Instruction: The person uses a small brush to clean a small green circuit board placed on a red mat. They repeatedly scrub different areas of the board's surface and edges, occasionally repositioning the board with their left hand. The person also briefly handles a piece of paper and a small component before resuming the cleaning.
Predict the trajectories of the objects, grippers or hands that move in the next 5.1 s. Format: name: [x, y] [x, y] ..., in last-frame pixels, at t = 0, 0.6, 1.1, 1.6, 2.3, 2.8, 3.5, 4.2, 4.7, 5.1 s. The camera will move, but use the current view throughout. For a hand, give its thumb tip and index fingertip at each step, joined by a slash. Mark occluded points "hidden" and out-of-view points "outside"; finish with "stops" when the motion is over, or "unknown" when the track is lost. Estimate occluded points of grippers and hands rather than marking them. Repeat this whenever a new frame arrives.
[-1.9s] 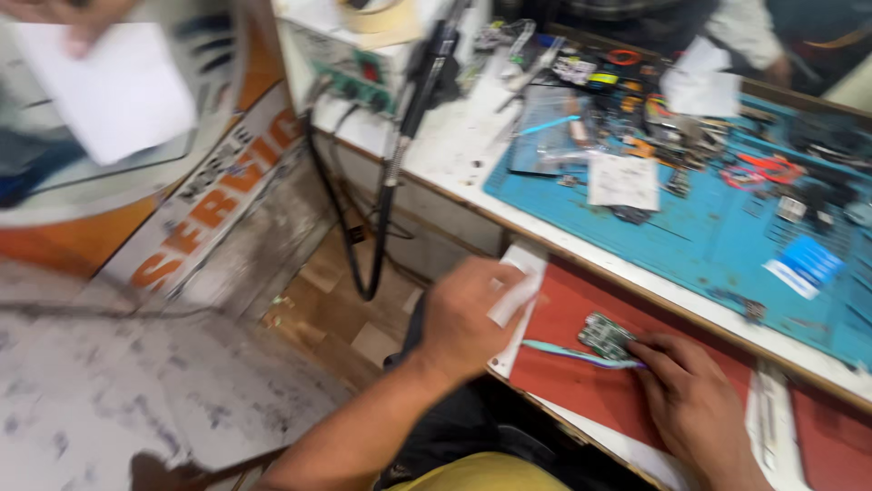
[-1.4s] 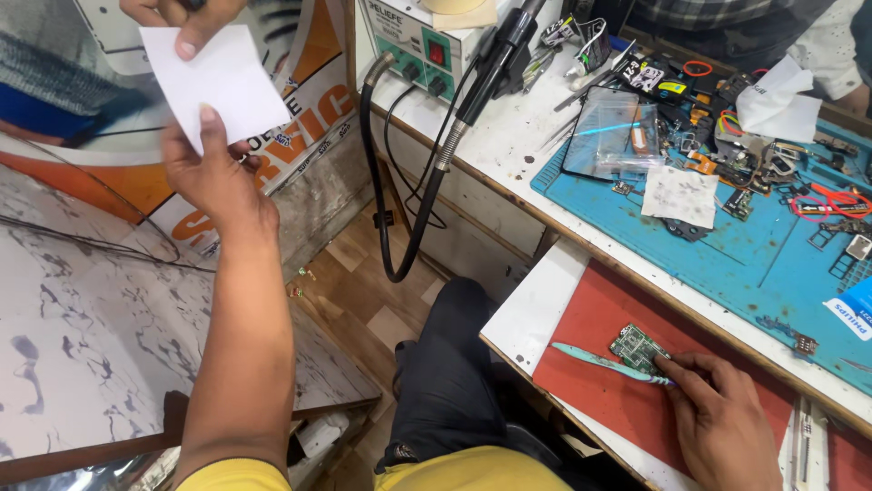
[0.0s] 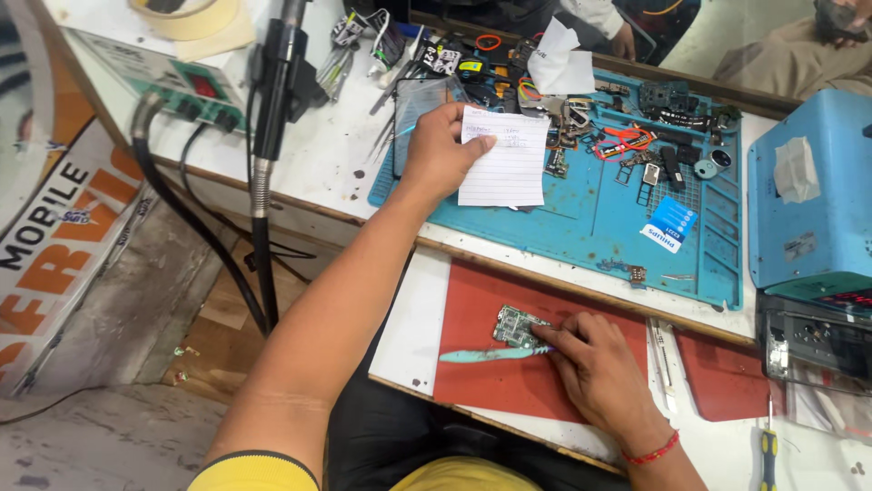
white lined paper note: [504, 158] [496, 160] [496, 160] [496, 160] [496, 160] [496, 160] [496, 160] [484, 109] stops
teal and purple toothbrush: [511, 353] [530, 344] [516, 333] [513, 332] [586, 329] [543, 344] [521, 343] [517, 340] stops
left hand: [490, 141]/[482, 117] [532, 368]/[519, 325] [480, 352]/[499, 329] [474, 352]/[496, 327] [502, 345]/[502, 296] [501, 347]/[493, 298] [496, 219]/[483, 196] [465, 104]/[462, 86] [459, 112]/[460, 66] [461, 103]/[451, 54]
right hand: [553, 354]/[537, 328] [554, 347]/[545, 320] [545, 200]/[554, 171] [517, 200]/[524, 176] [592, 346]/[587, 326] [565, 374]/[544, 339] [543, 385]/[516, 329] stops

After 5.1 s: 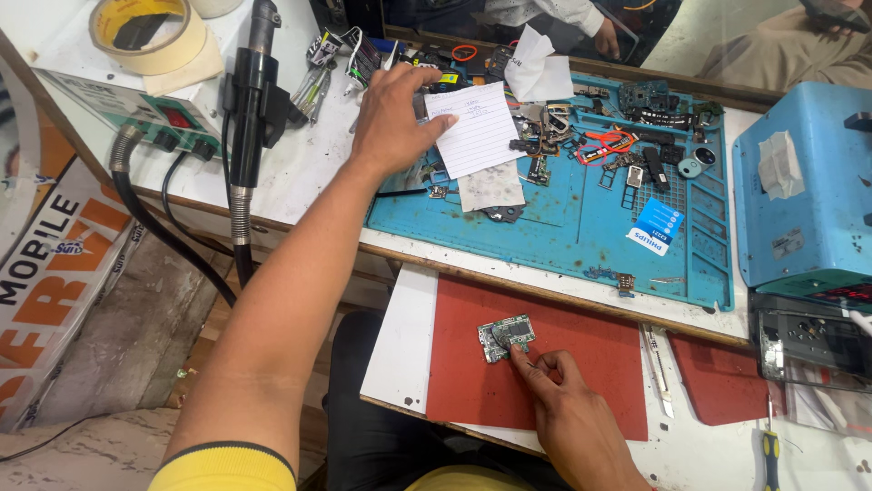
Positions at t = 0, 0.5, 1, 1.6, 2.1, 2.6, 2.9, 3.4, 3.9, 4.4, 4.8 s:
teal and purple toothbrush: [515, 351] [531, 344] [524, 348] [509, 351] [497, 364] [510, 344] [514, 338] [514, 335] [511, 336] [507, 345] [519, 338]
small green circuit board: [505, 337] [502, 338] [494, 350] [495, 339] [496, 344] [497, 339] [494, 342] [492, 340] [497, 339] [496, 343] [489, 343]
left hand: [450, 122]/[437, 74] [498, 364]/[489, 321] [478, 391]/[478, 335] [481, 370]/[477, 314] [478, 374]/[480, 320] [479, 369]/[479, 317] [481, 370]/[481, 320] stops
right hand: [547, 399]/[514, 343] [555, 390]/[527, 337] [547, 417]/[518, 359] [539, 394]/[514, 346] [538, 402]/[504, 347] [544, 383]/[514, 333] [539, 392]/[510, 339] [542, 396]/[509, 339] [539, 394]/[506, 335] [539, 393]/[506, 337] [546, 396]/[516, 338]

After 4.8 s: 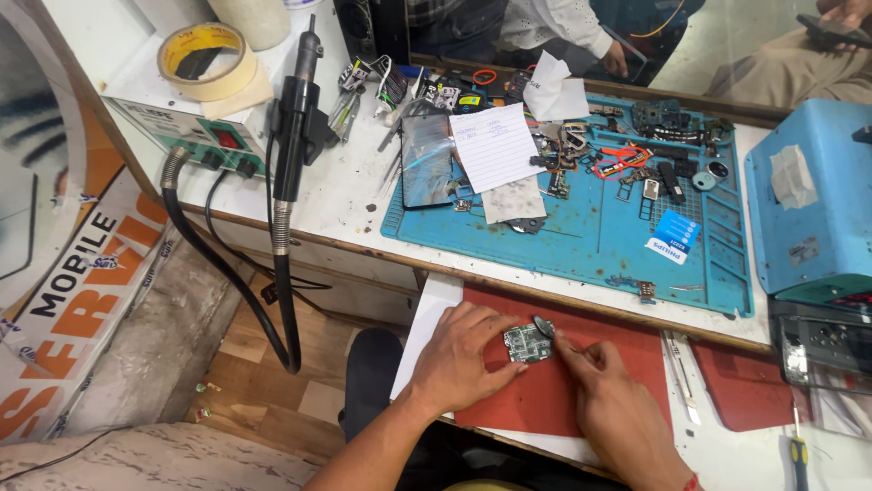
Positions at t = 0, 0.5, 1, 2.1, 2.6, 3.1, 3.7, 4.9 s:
white lined paper note: [497, 147] [497, 147] [497, 147] [497, 147] [513, 160] outside hidden hidden
teal and purple toothbrush: [556, 338] [553, 342] [550, 334] [545, 348] [545, 349] [543, 352] [549, 347] [552, 350]
left hand: [523, 370]/[522, 323] [522, 371]/[524, 324] [523, 368]/[522, 322] [499, 251]/[481, 225] [480, 146]/[471, 139] [325, 402]/[322, 386] outside [526, 378]/[512, 336]
right hand: [584, 394]/[552, 338] [581, 387]/[550, 337] [578, 384]/[547, 336] [569, 386]/[541, 341] [572, 388]/[544, 344] [573, 390]/[543, 345] [572, 381]/[550, 348] [577, 398]/[549, 349]

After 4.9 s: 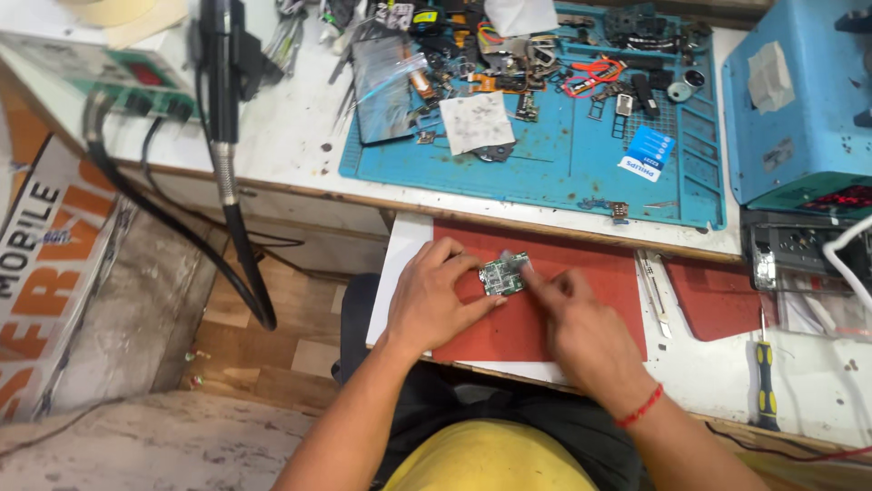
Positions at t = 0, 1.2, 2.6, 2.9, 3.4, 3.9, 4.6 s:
teal and purple toothbrush: [525, 271] [516, 266] [521, 273] [527, 253] [516, 289] [509, 285] [507, 300]
right hand: [552, 315]/[522, 271] [540, 313]/[509, 266] [551, 309]/[521, 263] [550, 300]/[523, 261] [553, 330]/[517, 287] [552, 322]/[519, 278] [558, 334]/[519, 292]

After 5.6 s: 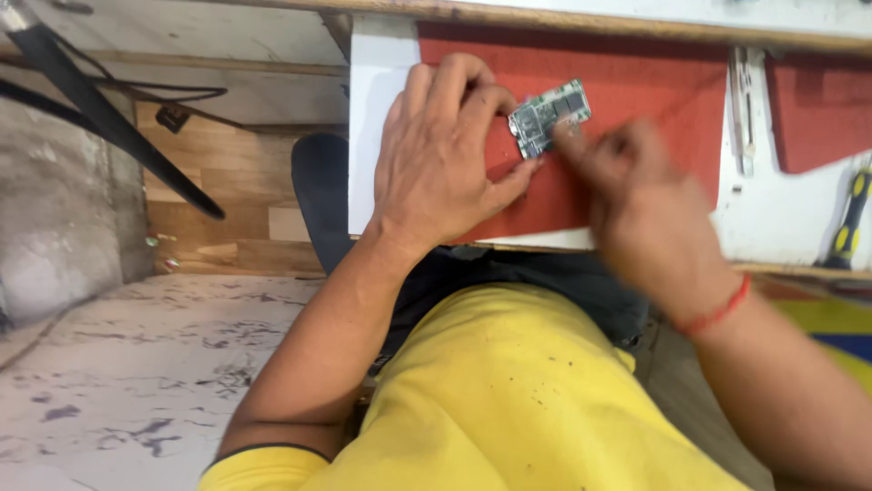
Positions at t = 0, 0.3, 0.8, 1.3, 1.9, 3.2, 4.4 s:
teal and purple toothbrush: [559, 132] [580, 94] [571, 110] [566, 130] [560, 124] [530, 136] [675, 160]
small green circuit board: [549, 117] [544, 125] [542, 123] [543, 120] [542, 127] [542, 112] [538, 133]
left hand: [524, 169]/[501, 114] [526, 171]/[497, 131] [524, 169]/[495, 122] [521, 167]/[489, 124] [522, 172]/[493, 115] [517, 166]/[493, 95] [531, 177]/[506, 117]
right hand: [610, 172]/[565, 117] [614, 162]/[572, 108] [611, 184]/[563, 132] [606, 186]/[564, 129] [609, 177]/[563, 114] [589, 209]/[539, 140] [712, 201]/[741, 137]

